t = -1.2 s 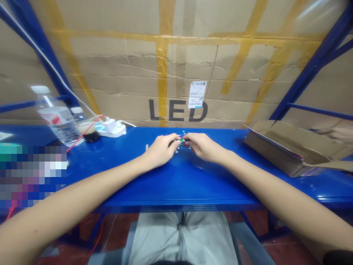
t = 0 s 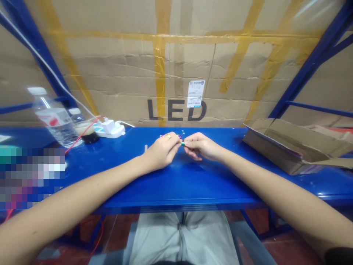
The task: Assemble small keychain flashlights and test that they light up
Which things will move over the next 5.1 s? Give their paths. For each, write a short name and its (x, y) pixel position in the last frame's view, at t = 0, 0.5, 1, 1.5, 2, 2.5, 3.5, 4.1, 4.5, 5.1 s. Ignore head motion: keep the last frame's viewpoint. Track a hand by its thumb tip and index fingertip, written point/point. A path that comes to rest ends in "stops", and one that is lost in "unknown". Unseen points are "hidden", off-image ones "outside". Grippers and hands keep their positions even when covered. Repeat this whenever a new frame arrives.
green keychain flashlight body: (181, 143) (179, 144) (180, 141) (180, 143) (167, 138) (167, 139) (169, 145) (178, 147) (175, 147) (170, 140)
green end cap with keychain clip: hidden hidden hidden hidden (194, 148) (195, 149) (184, 148) (184, 146) (183, 145) (181, 141)
left hand: (179, 145)/(181, 147) (180, 144)/(181, 148) (180, 143)/(181, 146) (180, 145)/(178, 150) (176, 138)/(178, 136) (174, 138)/(175, 137) (174, 145)/(178, 144) (180, 150)/(183, 151) (177, 149)/(179, 149) (176, 142)/(176, 137)
right hand: (183, 145)/(187, 152) (185, 144)/(189, 148) (183, 141)/(188, 148) (183, 144)/(188, 149) (194, 131)/(197, 138) (201, 152)/(201, 152) (188, 147)/(183, 150) (188, 148)/(184, 152) (190, 147)/(183, 150) (181, 146)/(178, 140)

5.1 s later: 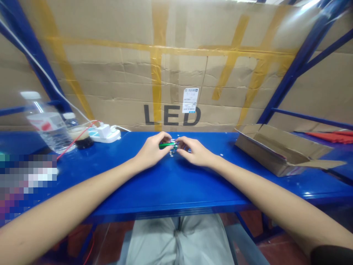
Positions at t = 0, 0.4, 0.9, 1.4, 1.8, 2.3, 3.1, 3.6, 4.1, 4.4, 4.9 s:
green keychain flashlight body: (167, 145) (171, 146) (173, 147) (176, 147) (177, 147) (178, 146) stops
green end cap with keychain clip: (176, 146) (180, 146) (183, 146) (186, 147) (188, 148) (189, 147) (189, 147) (188, 146) stops
left hand: (172, 146)/(172, 141) (171, 148)/(174, 143) (176, 142)/(171, 139) (156, 128)/(169, 133) (157, 126)/(171, 134) stops
right hand: (177, 150)/(174, 145) (177, 147)/(174, 150) (173, 150)/(170, 154) (180, 148)/(183, 149) (181, 149)/(181, 151) (182, 148)/(181, 150) (183, 148)/(181, 150) (183, 147)/(179, 148) stops

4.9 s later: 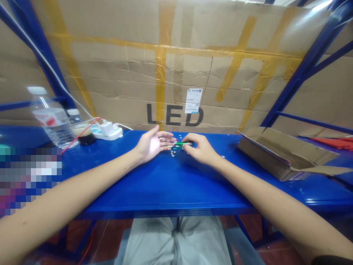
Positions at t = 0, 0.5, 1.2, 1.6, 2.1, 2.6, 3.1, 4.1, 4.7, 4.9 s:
green keychain flashlight body: (180, 144) (179, 145) (181, 145) (181, 144) (182, 145) (177, 146) (175, 144) (170, 147) (170, 150) (168, 148)
green end cap with keychain clip: (190, 144) (190, 145) (191, 145) (191, 144) (191, 144) (188, 146) (186, 144) (180, 147) stops
left hand: (159, 125)/(173, 135) (162, 126)/(174, 136) (160, 125)/(174, 137) (160, 125)/(174, 137) (161, 125)/(174, 137) (175, 149)/(173, 145) (167, 145)/(171, 142) (165, 147)/(165, 147) (163, 149)/(161, 149) (160, 146)/(159, 146)
right hand: (186, 146)/(182, 146) (182, 146)/(181, 147) (184, 146)/(183, 147) (185, 146)/(183, 147) (184, 146)/(183, 147) (180, 147)/(178, 145) (184, 146)/(181, 144) (178, 145)/(175, 144) (177, 148)/(176, 148) (181, 146)/(178, 147)

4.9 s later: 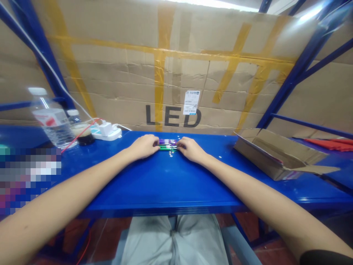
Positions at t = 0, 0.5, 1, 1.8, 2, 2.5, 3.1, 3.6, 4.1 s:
small translucent battery sleeve: hidden (150, 158) (172, 155) (179, 159) (179, 159) (178, 159) (178, 157) stops
left hand: (159, 146)/(157, 146) (152, 154)/(153, 153) (167, 150)/(165, 152) (164, 134)/(173, 152) (167, 138)/(172, 155) (171, 156)/(168, 160) (169, 160)/(168, 159) (167, 155)/(169, 156) (166, 154)/(168, 157)
right hand: (179, 147)/(176, 148) (185, 142)/(182, 143) (178, 158)/(174, 161) (183, 160)/(181, 162) (182, 161)/(180, 162) (181, 160)/(180, 162) (180, 159)/(180, 161) (180, 156)/(180, 157) (180, 156)/(180, 157)

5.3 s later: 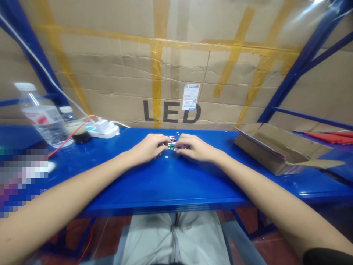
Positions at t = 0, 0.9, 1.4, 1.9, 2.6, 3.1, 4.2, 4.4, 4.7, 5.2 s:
left hand: (167, 146)/(170, 146) (175, 151)/(177, 149) (176, 152)/(178, 150) (176, 152)/(178, 150) (172, 149)/(179, 144) (172, 153)/(183, 147) (162, 138)/(166, 138) (164, 145)/(168, 148) (168, 150)/(170, 153) (163, 151)/(167, 152)
right hand: (178, 151)/(176, 150) (175, 154)/(176, 149) (176, 153)/(176, 149) (176, 152)/(176, 147) (177, 150)/(178, 144) (178, 145)/(178, 145) (175, 146)/(179, 142) (174, 155)/(177, 149) (177, 157)/(178, 151) (175, 160)/(175, 156)

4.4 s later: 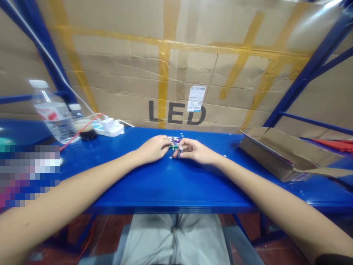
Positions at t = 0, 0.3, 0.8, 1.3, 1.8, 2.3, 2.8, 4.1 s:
silver button battery: (170, 157) (170, 157) (170, 157) (170, 157) (170, 157) (180, 149) (179, 150) (172, 175)
left hand: (169, 146)/(172, 149) (172, 150)/(174, 154) (167, 151)/(171, 152) (167, 156)/(170, 159) (166, 156)/(167, 157) (178, 151)/(179, 150) (177, 151)/(181, 149) (171, 154)/(172, 157)
right hand: (178, 156)/(181, 150) (181, 158)/(182, 152) (179, 160)/(180, 157) (181, 156)/(182, 151) (181, 156)/(181, 151) (181, 156)/(180, 151) (180, 155)/(180, 151) (182, 153)/(182, 149)

